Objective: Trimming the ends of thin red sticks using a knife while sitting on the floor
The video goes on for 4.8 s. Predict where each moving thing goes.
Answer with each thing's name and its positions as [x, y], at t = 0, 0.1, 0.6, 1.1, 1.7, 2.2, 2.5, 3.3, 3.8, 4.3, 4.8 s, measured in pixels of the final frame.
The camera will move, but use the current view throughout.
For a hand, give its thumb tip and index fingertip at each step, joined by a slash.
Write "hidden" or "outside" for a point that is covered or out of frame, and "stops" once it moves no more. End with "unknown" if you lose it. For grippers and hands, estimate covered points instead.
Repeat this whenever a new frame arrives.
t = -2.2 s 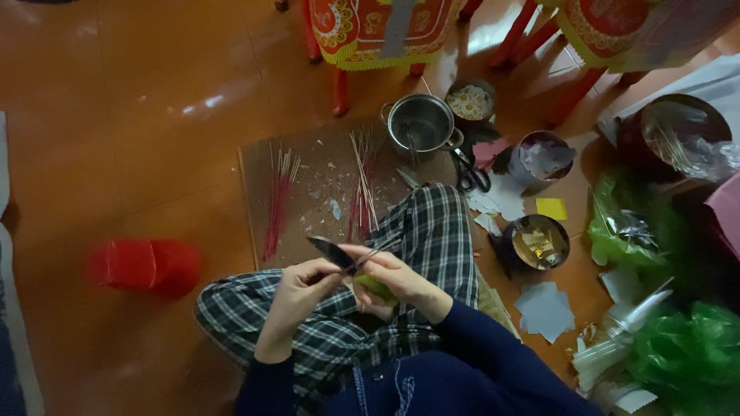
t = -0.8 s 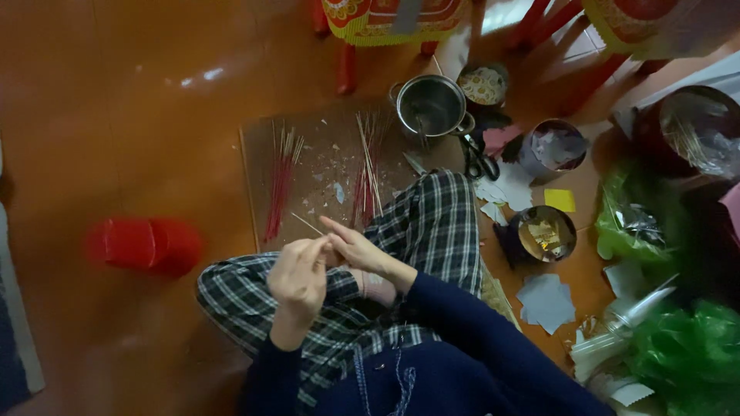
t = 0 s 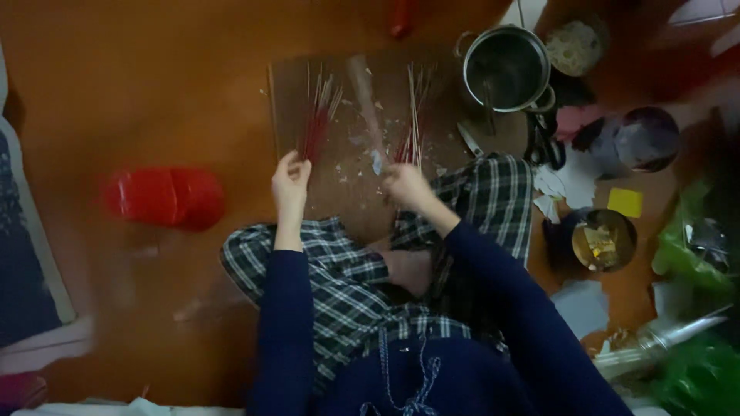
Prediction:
knife with yellow-green handle: hidden hidden hidden hidden [378, 211] [401, 251] [391, 260] [409, 277] [461, 340] [440, 354] [462, 394]
thin red stick: [372, 121] [410, 115] [415, 124] [414, 126] hidden hidden hidden hidden hidden hidden hidden
thin red stick: hidden hidden hidden hidden [316, 170] [341, 242] [354, 246] [368, 249] [412, 285] [412, 335] [424, 366]
left hand: [309, 161]/[295, 153] [311, 169]/[299, 160] [307, 163]/[303, 165] [295, 158]/[297, 160] [303, 153]/[309, 158] [341, 209]/[342, 195] [361, 220]/[360, 213] [383, 232]/[375, 232] [421, 290]/[412, 287] [429, 354]/[418, 349] [442, 391]/[440, 384]
right hand: [386, 185]/[382, 177] [406, 163]/[407, 164] [420, 151]/[427, 148] [410, 157]/[416, 139] [366, 226]/[367, 225] [401, 234]/[377, 259] [396, 251]/[367, 222] [408, 268]/[382, 240] [452, 322]/[419, 286] [463, 371]/[422, 337] [477, 396]/[446, 375]

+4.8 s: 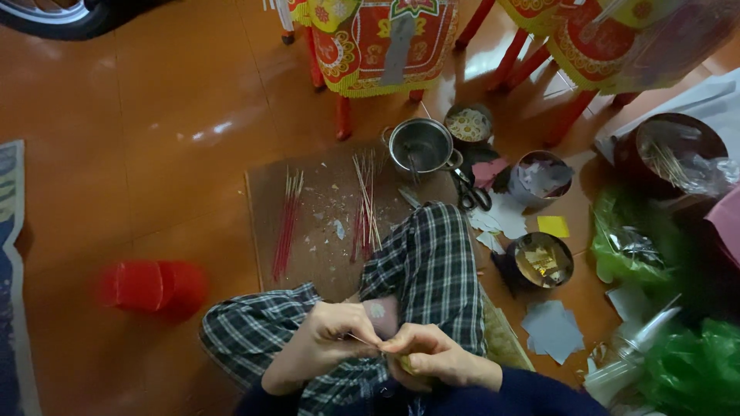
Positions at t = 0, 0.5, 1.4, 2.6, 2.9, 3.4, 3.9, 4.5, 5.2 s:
knife with yellow-green handle: [404, 363] [400, 342] [372, 309] [343, 274] hidden hidden hidden [362, 266] [373, 269]
thin red stick: [365, 341] [375, 326] [372, 304] [223, 252] [303, 221] [369, 205] [364, 200] hidden hidden
thin red stick: hidden hidden hidden hidden hidden hidden hidden [298, 236] [306, 270]
left hand: [379, 353]/[380, 352] [379, 334]/[376, 335] [364, 306]/[364, 306] [242, 253]/[248, 256] [284, 232]/[277, 228] [285, 253]/[278, 254] [274, 248]/[276, 250] [298, 237]/[291, 225] [289, 251]/[293, 241]
right hand: [416, 362]/[388, 349] [413, 341]/[385, 325] [379, 308]/[345, 283] [326, 280]/[317, 273] [341, 274]/[336, 268] [375, 225]/[377, 229] [368, 218]/[367, 214] [353, 285]/[355, 282] [365, 266]/[353, 256]

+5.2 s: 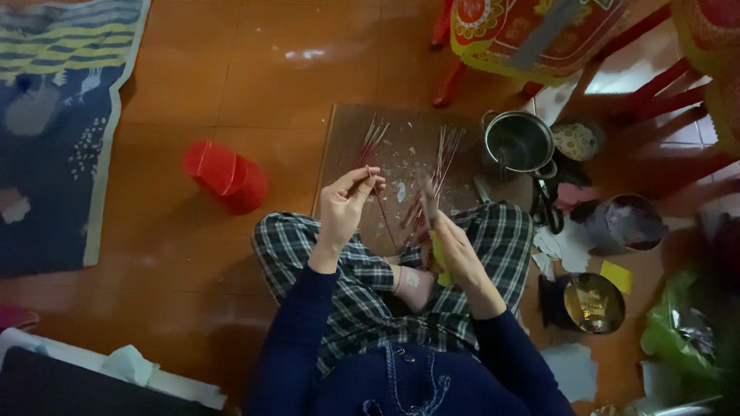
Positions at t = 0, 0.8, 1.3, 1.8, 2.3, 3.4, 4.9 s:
knife with yellow-green handle: [434, 229] [432, 228] [435, 228] [433, 242] [434, 245] [434, 266] [409, 249]
thin red stick: [379, 202] [396, 204] [401, 201] [413, 220] [414, 225] [423, 252] [442, 226]
left hand: [373, 179]/[378, 171] [394, 207]/[404, 200] [400, 203]/[406, 196] [413, 217]/[419, 217] [418, 222]/[419, 229] [429, 256]/[422, 257] [407, 241]/[403, 243]
right hand: [428, 223]/[419, 211] [437, 221]/[420, 197] [442, 221]/[421, 200] [440, 241]/[415, 212] [441, 246]/[415, 214] [440, 264]/[425, 239] [419, 246]/[402, 231]

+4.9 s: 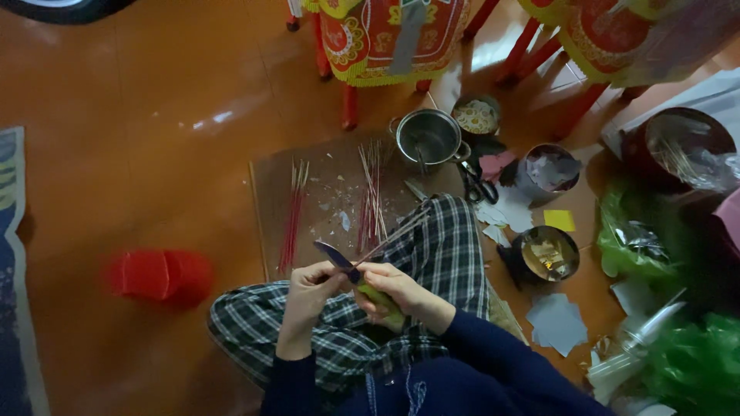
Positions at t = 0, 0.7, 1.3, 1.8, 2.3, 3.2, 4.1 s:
knife with yellow-green handle: [358, 281] [344, 270] [336, 263] hidden hidden [344, 254] [363, 262]
thin red stick: [379, 247] [318, 251] [311, 232] [374, 192] [368, 187] hidden hidden
thin red stick: hidden hidden hidden hidden hidden [303, 218] [305, 234]
left hand: [351, 275]/[349, 279] [326, 253]/[325, 249] [317, 231]/[318, 235] [291, 231]/[286, 232] [296, 230]/[291, 231] [308, 235]/[307, 237] [281, 210]/[282, 206]
right hand: [367, 274]/[346, 267] [336, 263]/[323, 239] [339, 274]/[336, 272] [377, 221]/[381, 218] [366, 215]/[369, 198] [332, 270]/[334, 267] [355, 276]/[355, 273]

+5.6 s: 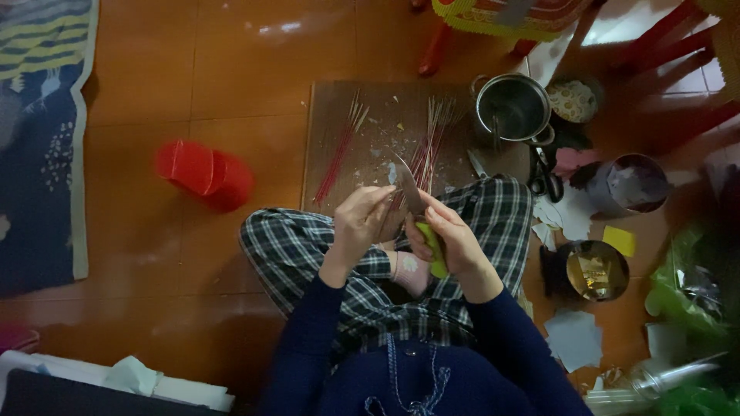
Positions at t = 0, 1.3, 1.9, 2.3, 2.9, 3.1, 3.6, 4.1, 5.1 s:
knife with yellow-green handle: [420, 217] [434, 289] [445, 328] [444, 328] [431, 294] [437, 290] [434, 269] [418, 259] [389, 252]
thin red stick: [391, 194] [412, 262] [419, 296] [424, 304] [420, 282] [423, 272] [426, 256] [439, 239] [363, 206]
left hand: [387, 198]/[396, 187] [414, 268]/[414, 269] [425, 299]/[426, 302] [430, 308]/[434, 307] [425, 286]/[428, 285] [419, 280]/[425, 278] [415, 257]/[416, 257] [424, 244]/[412, 250] [368, 202]/[367, 198]
right hand: [427, 210]/[406, 184] [438, 296]/[415, 268] [450, 329]/[423, 303] [451, 331]/[432, 312] [443, 297]/[411, 269] [442, 293]/[420, 269] [437, 267]/[412, 257] [426, 251]/[396, 237] [368, 213]/[360, 226]

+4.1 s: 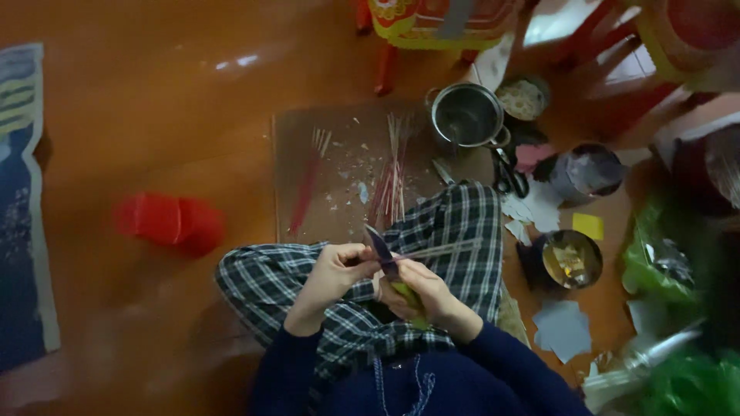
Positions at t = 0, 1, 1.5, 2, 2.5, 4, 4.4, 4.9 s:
knife with yellow-green handle: [394, 277] [367, 273] [425, 203] [425, 193] [410, 200] [375, 254] [376, 255] [390, 255]
thin red stick: [410, 255] [334, 232] [361, 174] hidden hidden hidden hidden hidden
thin red stick: hidden hidden hidden hidden [370, 162] [347, 234] [350, 233] [357, 231]
left hand: [395, 264]/[384, 272] [337, 228]/[336, 225] [361, 176]/[360, 181] [386, 177]/[381, 177] [369, 167]/[366, 168] [350, 231]/[355, 228] [355, 230]/[357, 235] [361, 230]/[358, 241]
right hand: [401, 269]/[369, 259] [341, 238]/[335, 252] [423, 186]/[410, 180] [426, 178]/[414, 175] [396, 198]/[395, 199] [371, 245]/[353, 226] [372, 247]/[354, 227] [383, 245]/[366, 231]

